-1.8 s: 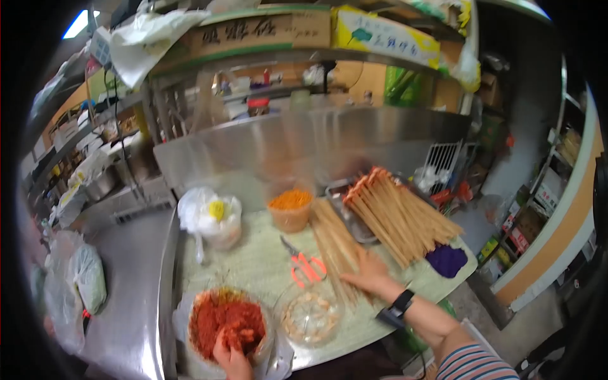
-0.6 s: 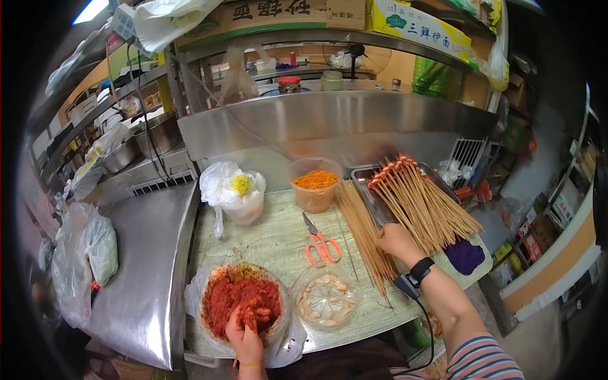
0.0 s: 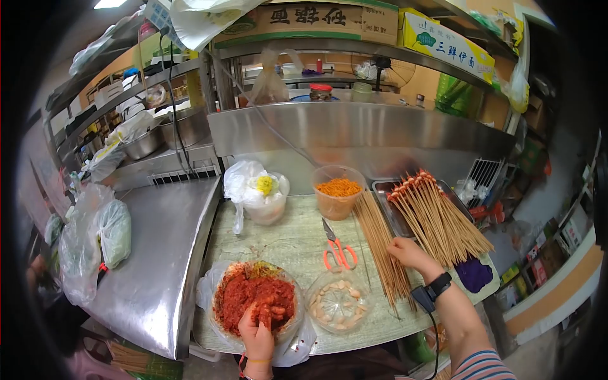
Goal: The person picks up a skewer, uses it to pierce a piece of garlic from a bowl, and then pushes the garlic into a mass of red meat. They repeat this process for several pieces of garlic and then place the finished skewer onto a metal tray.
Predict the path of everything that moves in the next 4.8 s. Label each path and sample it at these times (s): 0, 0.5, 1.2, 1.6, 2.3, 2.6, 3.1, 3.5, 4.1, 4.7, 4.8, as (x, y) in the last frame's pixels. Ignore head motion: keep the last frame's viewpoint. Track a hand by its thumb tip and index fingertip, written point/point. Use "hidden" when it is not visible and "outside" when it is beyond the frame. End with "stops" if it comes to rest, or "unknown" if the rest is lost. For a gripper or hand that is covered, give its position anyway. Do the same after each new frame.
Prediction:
pair of bamboo skewers: hidden (384, 202) (379, 299) (409, 290) (402, 310) (406, 309) (408, 309) (409, 310) (409, 311) (439, 267) (444, 265)
piece of red marinated meat: hidden hidden hidden hidden hidden hidden (240, 277) (241, 285) (243, 300) (258, 302) (258, 300)
left hand: (266, 309)/(272, 303) (266, 307)/(270, 301) (264, 305)/(268, 297) (231, 300)/(230, 289) (255, 299)/(259, 289) (267, 296)/(269, 286) (243, 288)/(242, 276) (264, 287)/(265, 286) (250, 296)/(253, 286) (266, 304)/(266, 294) (265, 304)/(266, 292)
right hand: (390, 247)/(393, 250) (385, 216)/(386, 224) (353, 298)/(355, 294) (372, 298)/(367, 304) (375, 302)/(368, 308) (375, 303)/(368, 308) (375, 303)/(367, 308) (374, 304)/(367, 309) (374, 305)/(367, 309) (398, 272)/(395, 289) (391, 274)/(393, 289)

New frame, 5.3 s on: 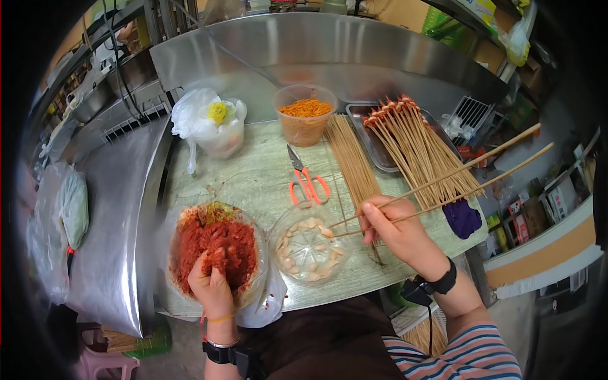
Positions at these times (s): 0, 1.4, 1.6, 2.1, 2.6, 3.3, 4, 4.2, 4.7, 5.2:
pair of bamboo skewers: (427, 198) (343, 293) (355, 283) (351, 275) (342, 291) (329, 302) (328, 310) (320, 315) (304, 322) (307, 317)
piece of red marinated meat: (213, 259) (211, 259) (208, 261) (204, 259) (201, 257) stops
garlic slice: (326, 232) (212, 253) (216, 249) (211, 245) (209, 245) (205, 244) stops
left hand: (220, 257)/(221, 248) (222, 255)/(219, 241) (213, 253)/(214, 244) (204, 254)/(204, 241) (201, 253)/(200, 240) (199, 253)/(197, 241) stops
right hand: (369, 207)/(370, 230) (291, 288)/(285, 280) (295, 272)/(285, 269) (298, 265)/(287, 266) (290, 279)/(277, 275) (283, 292)/(275, 285) (271, 296)/(269, 289) (265, 300)/(263, 294) (250, 300)/(248, 296) (247, 293)/(245, 289)

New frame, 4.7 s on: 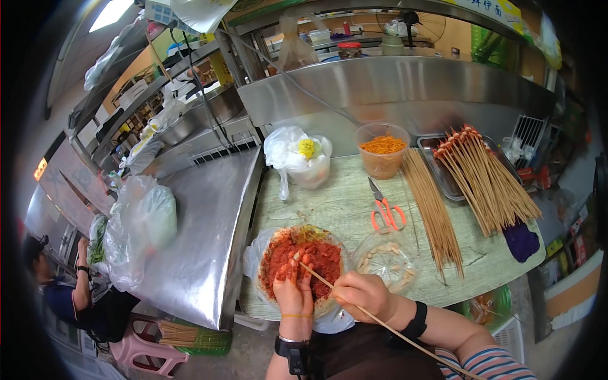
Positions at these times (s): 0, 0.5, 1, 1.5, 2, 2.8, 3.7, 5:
pair of bamboo skewers: (376, 319) (379, 316) (377, 322) (376, 321) (374, 323) (394, 294) (431, 255) hidden
piece of red marinated meat: (290, 268) (290, 268) (295, 269) (295, 268) (299, 268) (296, 268) (326, 235) hidden
garlic slice: (295, 256) (295, 257) (302, 258) (302, 258) (306, 257) (299, 257) (329, 230) hidden
left hand: (292, 263)/(291, 253) (291, 262)/(289, 253) (295, 263)/(295, 253) (297, 262)/(298, 255) (302, 262)/(302, 254) (296, 262)/(286, 249) (288, 265)/(278, 251) (291, 265)/(285, 251)
right hand: (336, 299)/(336, 294) (334, 293)/(334, 289) (330, 295)/(326, 270) (351, 302)/(341, 294) (340, 294)/(333, 283) (372, 291)/(368, 279) (443, 255)/(428, 254) (438, 198)/(440, 198)

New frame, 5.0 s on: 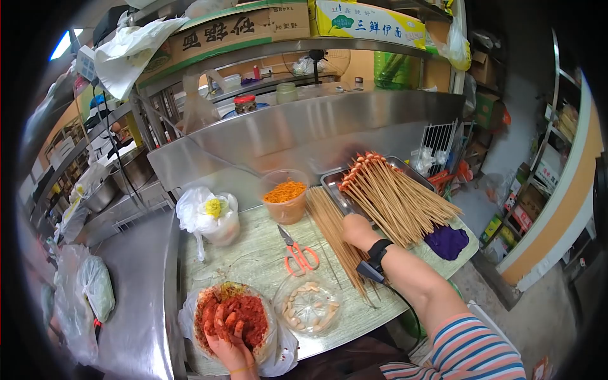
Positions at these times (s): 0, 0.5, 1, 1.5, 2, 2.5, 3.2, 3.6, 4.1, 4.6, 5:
pair of bamboo skewers: hidden (361, 203) (357, 261) (370, 282) (376, 283) (381, 285) (398, 255) (384, 260) (347, 293) (337, 313) (337, 323)
piece of red marinated meat: hidden hidden hidden hidden (202, 306) (204, 316) (232, 323) (234, 323) (237, 323) (233, 322) (228, 324)
garlic slice: hidden hidden hidden hidden hidden hidden (304, 282) (302, 281) (248, 306) (239, 312) (232, 312)
left hand: (217, 322)/(209, 310) (219, 323)/(212, 311) (193, 318)/(187, 307) (202, 304)/(201, 299) (202, 311)/(200, 308) (209, 311)/(210, 306) (237, 315)/(239, 312) (240, 317)/(240, 311) (246, 319)/(242, 310) (242, 318)/(238, 310) (229, 318)/(227, 312)
right hand: (346, 230)/(348, 229) (353, 213)/(353, 218) (327, 295)/(328, 292) (337, 286)/(334, 294) (345, 285)/(341, 293) (350, 284)/(345, 293) (344, 264)/(345, 274) (329, 268)/(337, 280) (309, 294)/(303, 302) (297, 314)/(292, 315) (299, 318)/(292, 320)

